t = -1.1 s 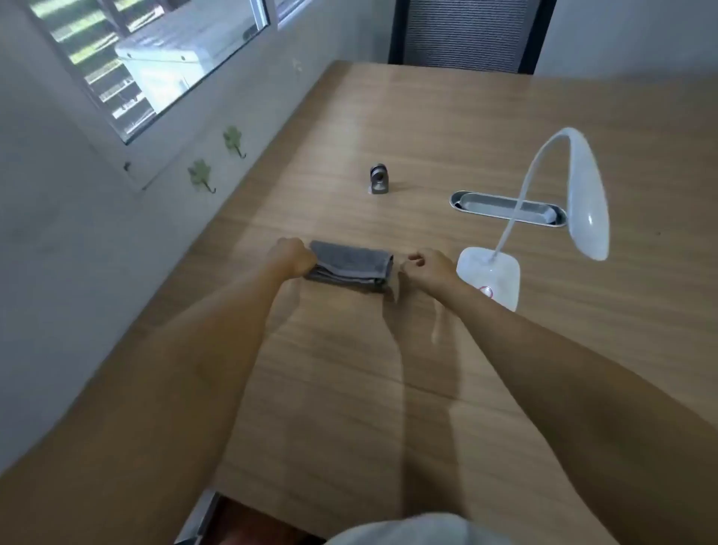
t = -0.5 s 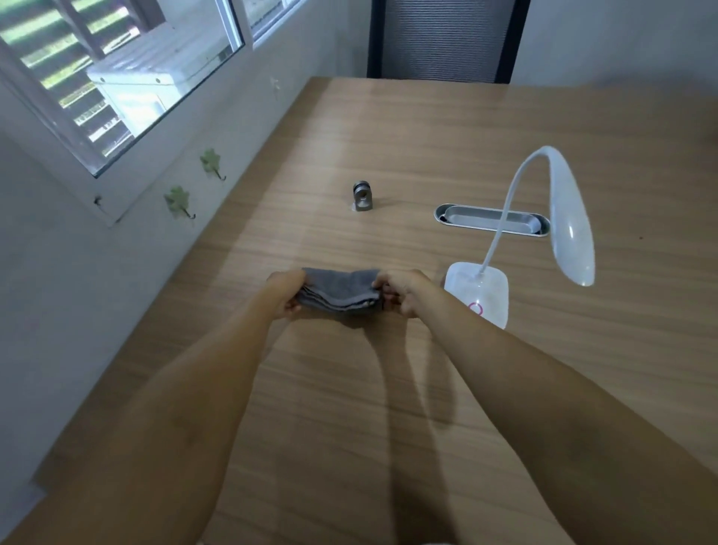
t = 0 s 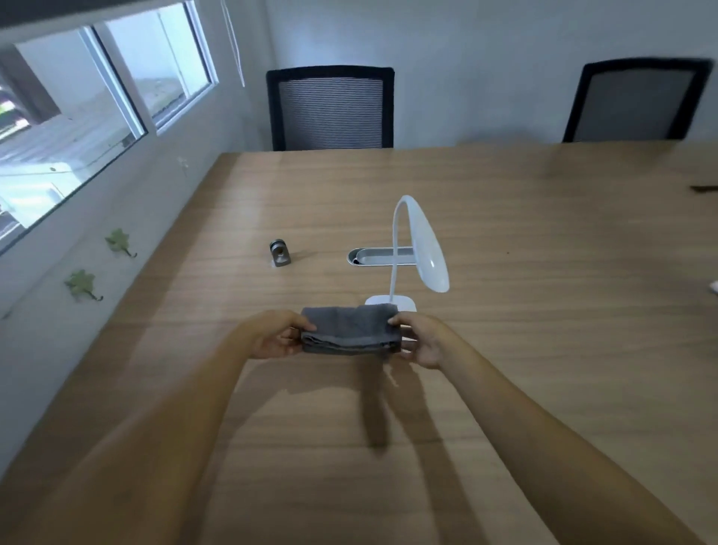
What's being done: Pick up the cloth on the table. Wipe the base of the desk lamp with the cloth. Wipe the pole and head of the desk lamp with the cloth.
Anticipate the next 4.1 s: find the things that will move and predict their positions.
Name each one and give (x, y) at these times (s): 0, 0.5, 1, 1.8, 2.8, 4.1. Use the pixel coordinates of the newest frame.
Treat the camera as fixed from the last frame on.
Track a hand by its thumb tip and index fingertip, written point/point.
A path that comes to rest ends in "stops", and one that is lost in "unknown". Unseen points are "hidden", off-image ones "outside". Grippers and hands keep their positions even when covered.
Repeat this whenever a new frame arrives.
folded grey cloth: (350, 329) (421, 332) (460, 316) (389, 358) (376, 334) (458, 325)
left hand: (316, 331)/(311, 327) (386, 342)/(391, 334) (383, 200)/(390, 231) (413, 198)/(413, 220) (406, 198)/(403, 219) (406, 199)/(406, 220)
right hand: (389, 326)/(390, 323) (461, 306)/(431, 310) (462, 313)/(455, 302) (406, 349)/(372, 348) (382, 336)/(370, 328) (447, 300)/(427, 300)

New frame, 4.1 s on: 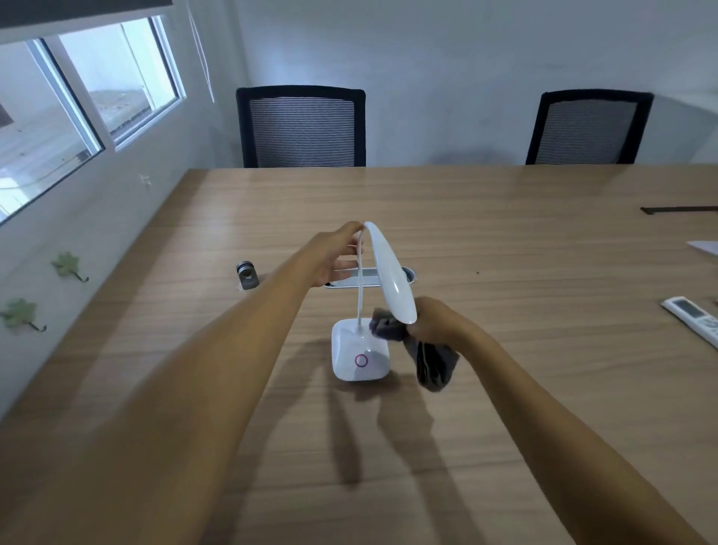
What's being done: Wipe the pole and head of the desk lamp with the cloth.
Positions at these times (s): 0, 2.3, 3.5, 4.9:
folded grey cloth: (424, 352) (395, 343) (395, 261) (445, 329)
right hand: (412, 327)/(393, 327) (394, 306)/(394, 316) (430, 262)/(398, 242) (459, 318)/(444, 301)

